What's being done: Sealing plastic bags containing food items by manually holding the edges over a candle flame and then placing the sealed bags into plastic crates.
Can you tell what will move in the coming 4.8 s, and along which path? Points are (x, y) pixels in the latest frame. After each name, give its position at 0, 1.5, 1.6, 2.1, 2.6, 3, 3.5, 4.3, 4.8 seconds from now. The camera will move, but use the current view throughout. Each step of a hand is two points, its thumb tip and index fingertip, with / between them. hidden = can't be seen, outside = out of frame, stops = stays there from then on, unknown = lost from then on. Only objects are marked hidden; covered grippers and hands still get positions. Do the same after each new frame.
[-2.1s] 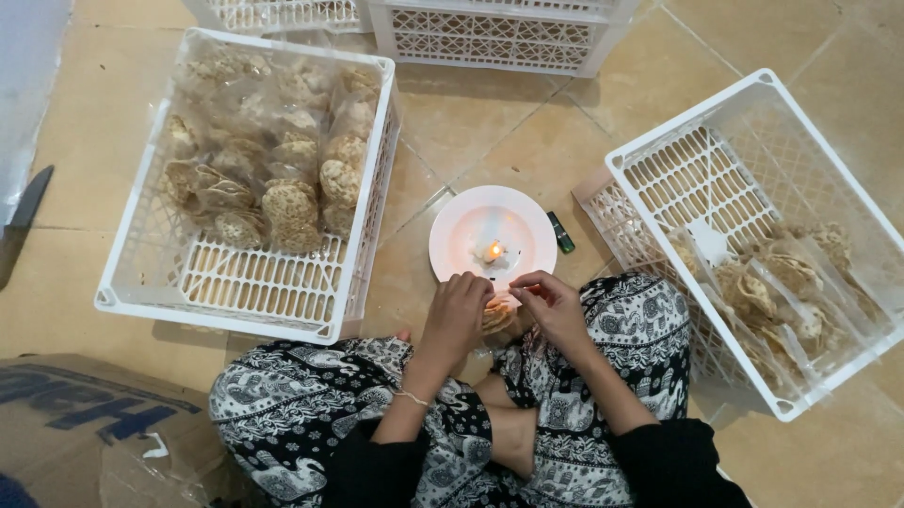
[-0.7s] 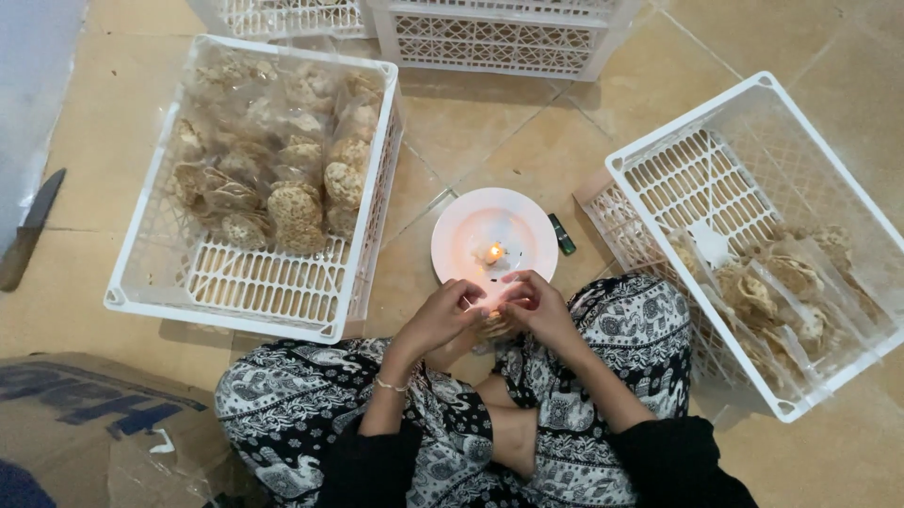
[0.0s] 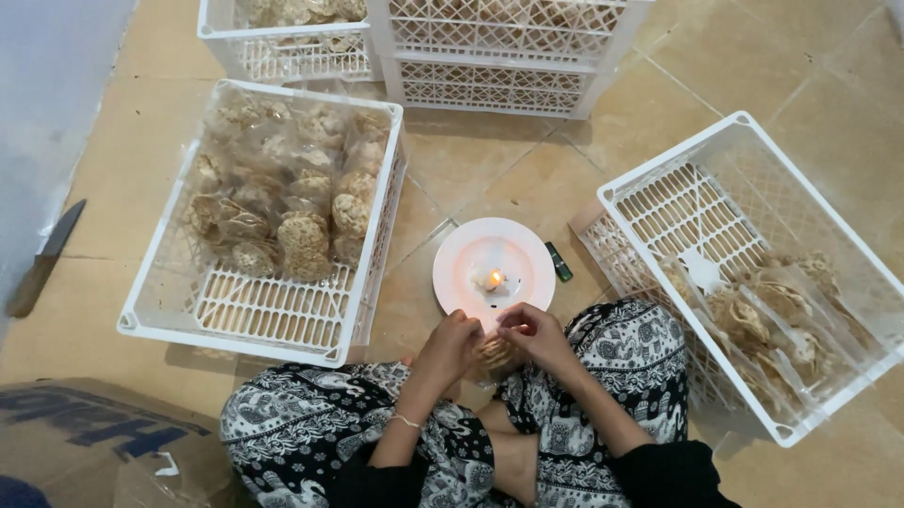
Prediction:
clear plastic bag of crackers: (496, 354) (499, 329) (498, 330) (503, 333) (500, 336) (498, 334) (501, 337) (495, 340) (492, 343)
left hand: (478, 345)/(480, 339) (488, 311)/(493, 306) (487, 314)/(494, 309) (492, 317)/(497, 313) (492, 314)/(493, 317) (491, 313)/(491, 316) (496, 314)/(494, 316) (490, 314)/(491, 321) (490, 316)/(496, 326)
right hand: (493, 336)/(496, 321) (516, 311)/(517, 296) (514, 313)/(516, 294) (516, 317)/(517, 310) (514, 316)/(514, 306) (513, 318)/(514, 312) (517, 311)/(517, 300) (514, 314)/(511, 297) (510, 325)/(509, 305)

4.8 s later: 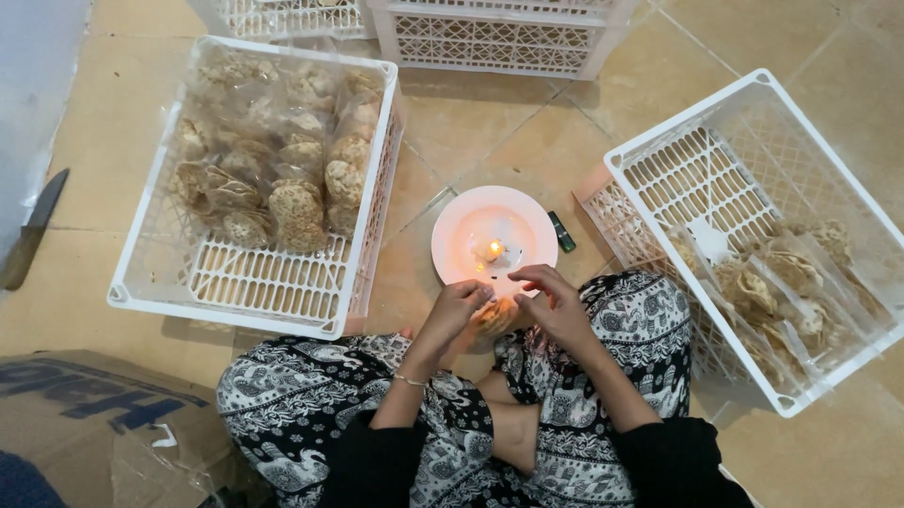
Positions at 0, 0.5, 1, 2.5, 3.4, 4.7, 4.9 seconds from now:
left hand: (491, 287)/(497, 298) (485, 295)/(484, 309) (489, 291)/(496, 296) (495, 293)/(493, 294) (492, 281)/(497, 286) (455, 272)/(457, 279) (450, 273)/(450, 281)
right hand: (512, 296)/(511, 276) (506, 295)/(503, 287) (504, 300)/(502, 282) (507, 291)/(503, 289) (508, 282)/(503, 284) (517, 267)/(510, 274) (512, 269)/(505, 275)

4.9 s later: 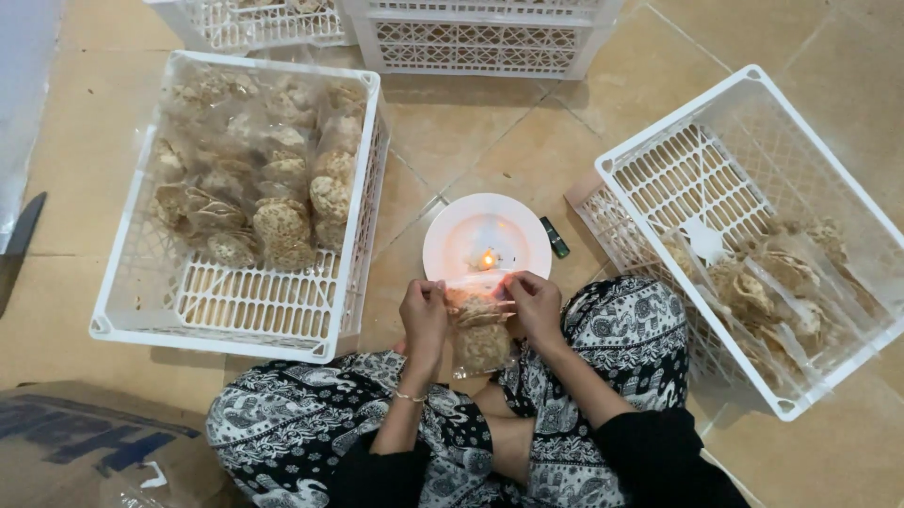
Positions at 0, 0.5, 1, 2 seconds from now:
left hand: (442, 284)/(444, 291) (424, 286)/(425, 296) stops
right hand: (505, 278)/(498, 284) (490, 276)/(485, 285) stops

